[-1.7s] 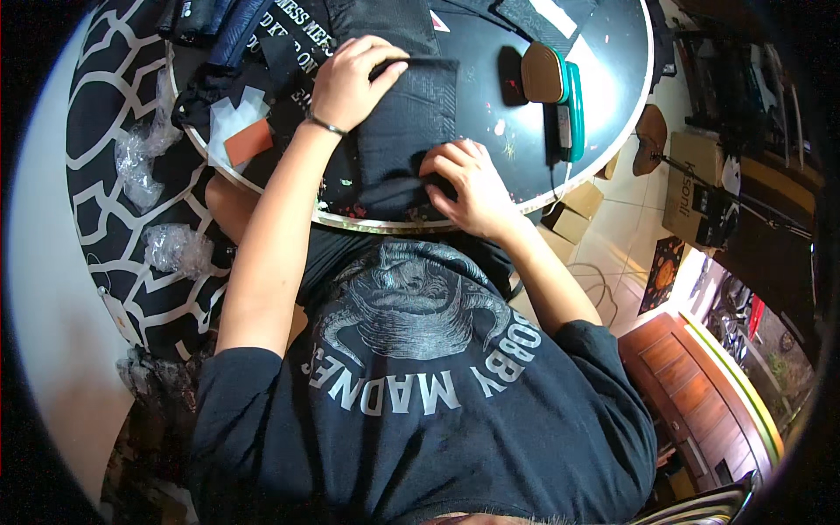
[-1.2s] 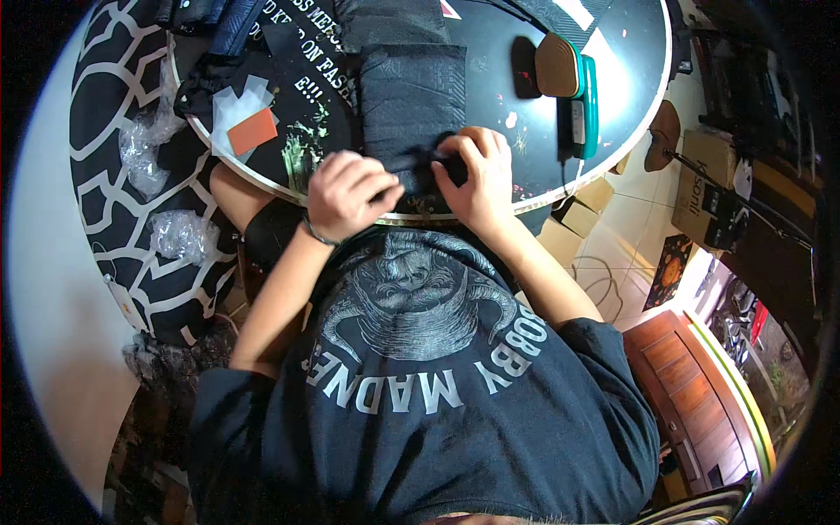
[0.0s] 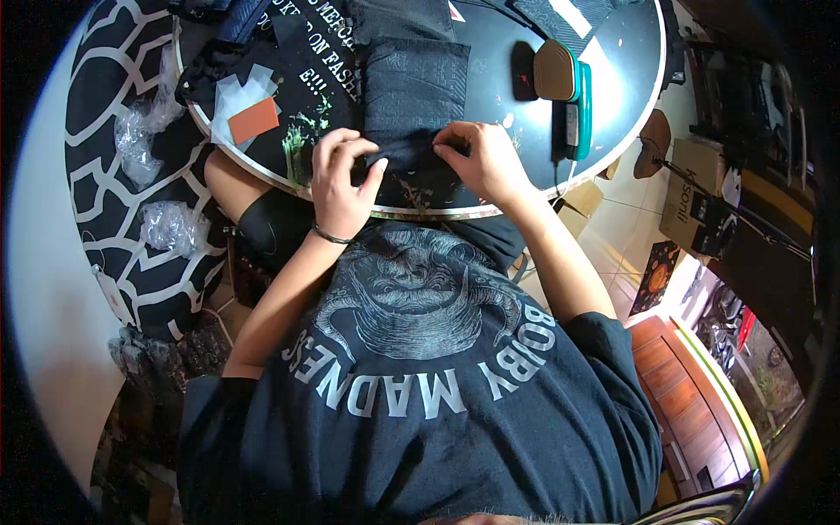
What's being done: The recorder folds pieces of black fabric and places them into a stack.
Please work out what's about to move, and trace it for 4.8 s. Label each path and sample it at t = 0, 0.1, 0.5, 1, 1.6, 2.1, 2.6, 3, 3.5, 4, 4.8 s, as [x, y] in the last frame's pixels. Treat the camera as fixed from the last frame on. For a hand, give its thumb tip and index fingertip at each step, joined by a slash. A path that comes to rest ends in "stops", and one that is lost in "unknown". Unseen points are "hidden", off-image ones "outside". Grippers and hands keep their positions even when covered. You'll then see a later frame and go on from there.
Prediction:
black fabric piece: [415, 89] [415, 88] [415, 85] [414, 82] [409, 77] [409, 75] [408, 74] [407, 69] [407, 64] [404, 60] [400, 36]
left hand: [381, 160]/[377, 154] [383, 169]/[389, 160] [382, 173]/[389, 153] [387, 153]/[386, 132] [388, 161]/[377, 144] [368, 52]/[357, 56] [377, 73]/[366, 67] [394, 142]/[379, 123] [392, 115]/[375, 111] [390, 113]/[377, 99] [382, 63]/[367, 70]
right hand: [439, 150]/[442, 144] [439, 150]/[442, 143] [439, 181]/[429, 160] [442, 153]/[431, 123] [426, 160]/[412, 138] [429, 165]/[414, 142] [428, 163]/[414, 138] [421, 143]/[416, 117] [417, 126]/[421, 105] [426, 134]/[412, 106] [418, 79]/[414, 56]

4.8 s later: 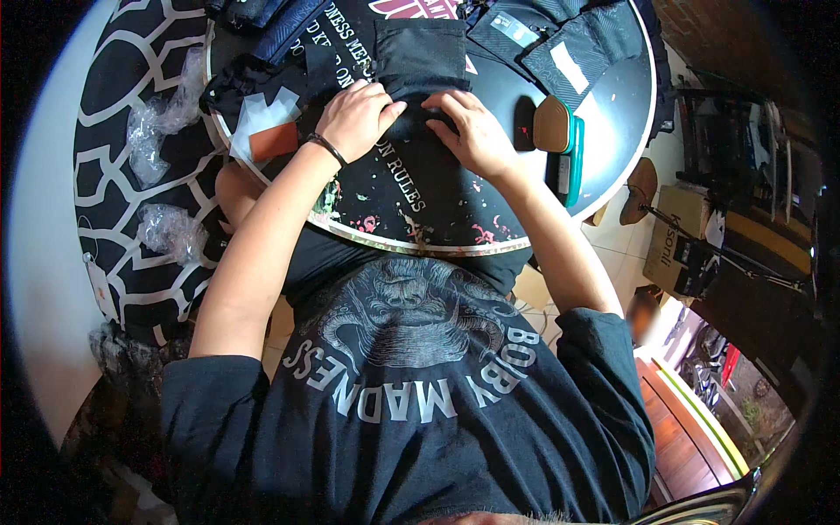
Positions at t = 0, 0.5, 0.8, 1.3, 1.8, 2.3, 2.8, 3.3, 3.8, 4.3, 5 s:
black fabric piece: [419, 81] [418, 75] [415, 94] [412, 96] [410, 92] [413, 77] [409, 63] [417, 78] outside outside outside
left hand: [399, 105]/[384, 109] [406, 114]/[400, 90] [404, 137]/[397, 107] [403, 107]/[387, 102] [398, 79]/[385, 81] [402, 72]/[389, 63] [396, 32]/[381, 43] [395, 87]/[369, 58] [394, 4]/outside outside [426, 107]/[430, 79]
right hand: [430, 123]/[429, 102] [434, 120]/[422, 94] [432, 142]/[422, 108] [425, 124]/[423, 100] [431, 132]/[419, 94] [428, 92]/[428, 65] [423, 72]/[427, 56] [419, 111]/[439, 71] [411, 195]/[429, 145] [563, 117]/[574, 78] outside

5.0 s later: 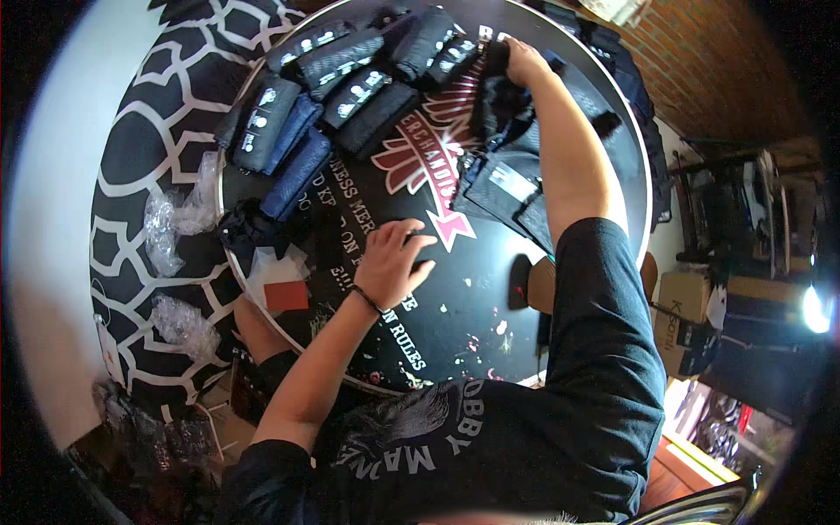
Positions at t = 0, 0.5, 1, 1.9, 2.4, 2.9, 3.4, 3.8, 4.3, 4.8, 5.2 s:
black fabric piece with white logos: [501, 92] [517, 96] [544, 52] [434, 317] [420, 277] [424, 302] [428, 317] [422, 320] [419, 331] [420, 337] [423, 339]
translucent transfer film strip: hidden hidden hidden [442, 403] [431, 326] [432, 327] [433, 327] [434, 328] [429, 330] [444, 324] [487, 320]
left hand: [427, 264]/[431, 239] [435, 265]/[435, 239] [431, 257]/[434, 235] [407, 327]/[408, 282] [399, 261]/[391, 219] [394, 341]/[399, 325] [384, 359]/[390, 348] [393, 364]/[401, 351] stops
right hand: [508, 62]/[504, 43] [531, 66]/[527, 41] [605, 33]/[590, 5] [435, 217]/[412, 166] [439, 338]/[436, 317] [421, 356]/[425, 346] [408, 347]/[412, 333] [411, 345]/[414, 339] [427, 333]/[433, 334] [457, 324]/[463, 327] [500, 321]/[499, 325]

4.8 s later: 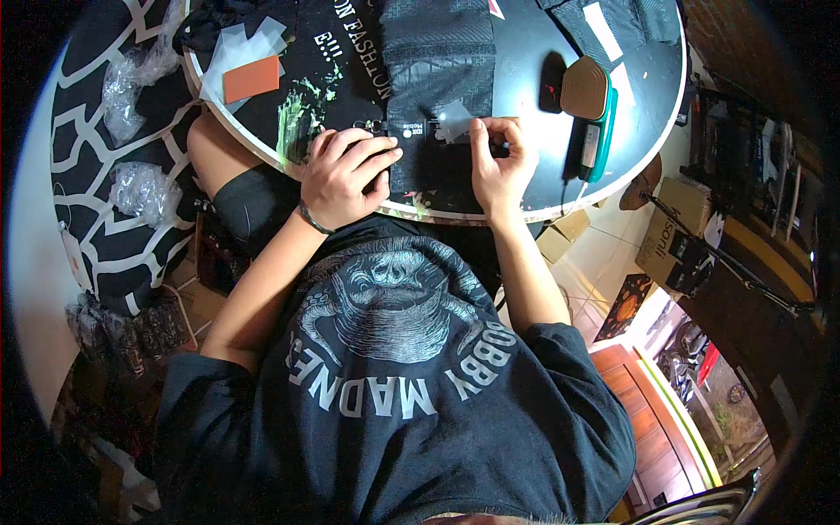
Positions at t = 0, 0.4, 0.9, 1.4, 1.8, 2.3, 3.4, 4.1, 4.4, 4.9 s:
black fabric piece with white logos: [438, 89] [445, 88] [445, 50] [445, 50] [445, 50] [428, 41] [452, 68] [442, 78] stops
translucent transfer film strip: [454, 121] [509, 123] [439, 139] [249, 56] [242, 51] [242, 51] hidden hidden hidden hidden
orange rectangular pad: [251, 79] [251, 79] [251, 79] [251, 79] [251, 79] [266, 81] [294, 107] [383, 175] stops
left hand: [382, 172]/[395, 153] [380, 172]/[394, 153] [385, 176]/[399, 165] [245, 77]/[236, 66] [371, 87]/[371, 71] [286, 97]/[285, 66] [278, 116]/[293, 97] [392, 140]/[417, 140] [396, 145]/[418, 144] [397, 145]/[421, 147]
right hand: [471, 124]/[477, 130] [525, 129]/[523, 135] [447, 196]/[450, 190] [435, 130]/[439, 115] [467, 14]/outside [452, 12]/outside [475, 164]/[498, 141] [466, 188]/[475, 141] stops

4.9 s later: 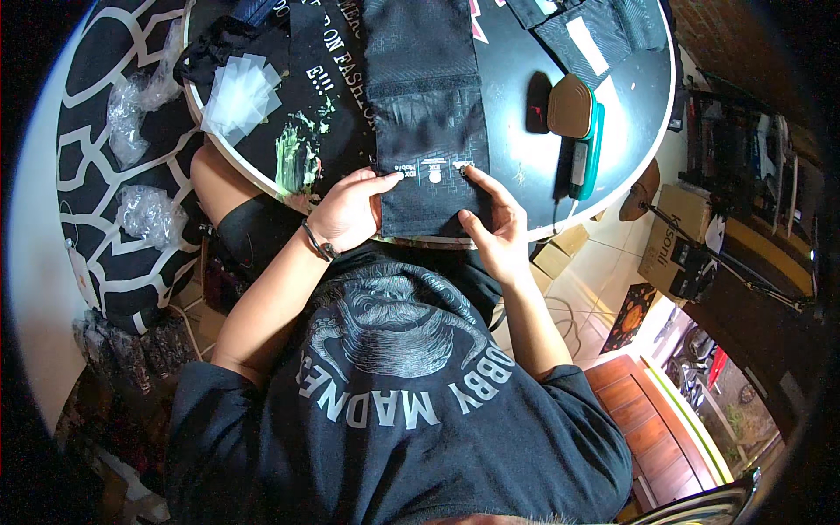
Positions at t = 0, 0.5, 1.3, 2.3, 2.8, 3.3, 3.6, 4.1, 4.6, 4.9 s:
teal handheld mini iron: [579, 130] [579, 122] [450, 179] [437, 184] [534, 164] [480, 171] [480, 171] [528, 164] [503, 173] [513, 168]
left hand: [390, 174]/[412, 175] [382, 175]/[409, 175] [342, 139]/[416, 155] [317, 138]/[410, 156] [343, 137]/[434, 157] [330, 139]/[433, 155] [331, 137]/[433, 156] [350, 136]/[444, 156] [357, 137]/[452, 160] [372, 143]/[437, 152]
right hand: [460, 214]/[465, 167] [562, 154]/[605, 142] [485, 207]/[494, 146] [464, 215]/[462, 159] [534, 198]/[569, 160] [484, 201]/[510, 149] [484, 199]/[513, 145] [527, 193]/[562, 159] [507, 198]/[538, 156] [515, 196]/[548, 159]

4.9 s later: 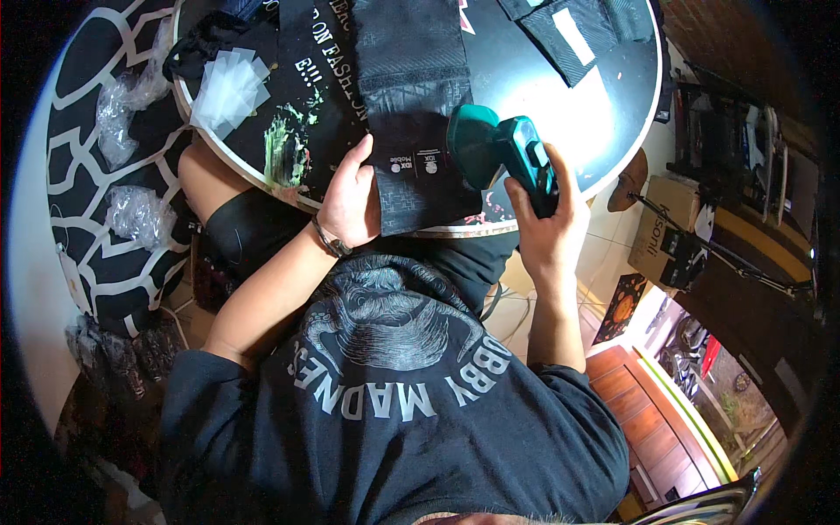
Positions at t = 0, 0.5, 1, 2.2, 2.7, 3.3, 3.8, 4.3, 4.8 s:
black fabric piece with white logos: [415, 105] [412, 102] [409, 81] [411, 70] [421, 31] [398, 101] [395, 156] [436, 67] [421, 86]
orange rectangular pad: hidden hidden [352, 191] [248, 92] stops
teal handheld mini iron: [505, 152] [443, 162] [560, 105] [591, 113] stops
left hand: [363, 134]/[428, 142] [335, 134]/[418, 145] [349, 153]/[385, 151] [328, 228]/[331, 215] [317, 139]/[323, 118] [309, 82]/[380, 95] [327, 46]/[408, 56] [316, 4]/[335, 2] [374, 144]/[355, 105]
right hand: [506, 184]/[539, 147] [452, 192]/[474, 142] [565, 124]/[576, 122] outside outside [408, 202]/[382, 173] [456, 261]/[429, 223] [428, 197]/[412, 168] [422, 187]/[445, 139]

